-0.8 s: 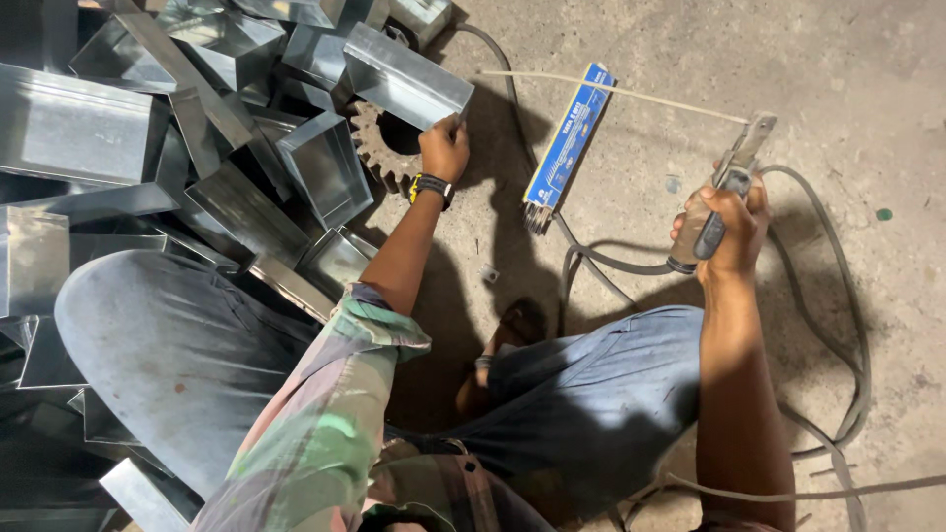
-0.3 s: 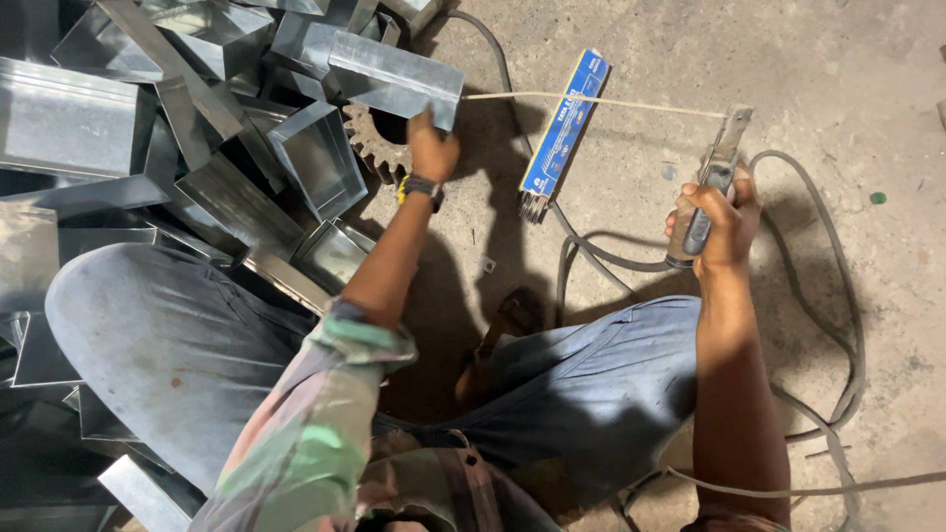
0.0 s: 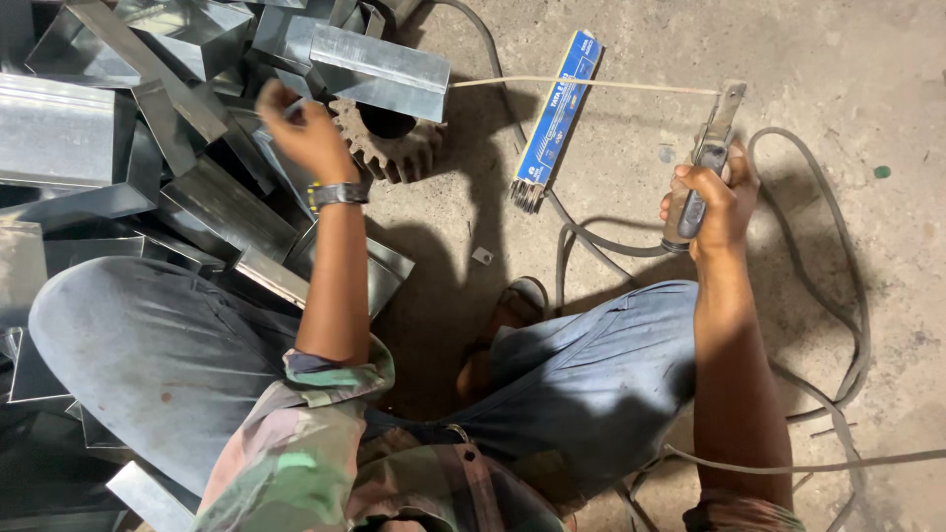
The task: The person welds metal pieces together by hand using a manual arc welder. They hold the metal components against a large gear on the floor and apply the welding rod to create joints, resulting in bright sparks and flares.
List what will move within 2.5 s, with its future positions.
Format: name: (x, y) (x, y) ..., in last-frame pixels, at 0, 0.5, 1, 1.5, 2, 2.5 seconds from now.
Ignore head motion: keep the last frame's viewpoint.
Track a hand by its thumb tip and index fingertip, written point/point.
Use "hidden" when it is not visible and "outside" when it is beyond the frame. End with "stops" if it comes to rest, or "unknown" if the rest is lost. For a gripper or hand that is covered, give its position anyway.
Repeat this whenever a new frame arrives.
folded sheet metal box: (380, 71) (380, 71) (380, 71) (380, 71) (380, 71) (384, 96)
left hand: (313, 109)/(283, 84) (223, 102)/(181, 85) (223, 102)/(179, 84) (226, 102)/(190, 88) (272, 76)/(258, 75) (343, 51)/(351, 49)

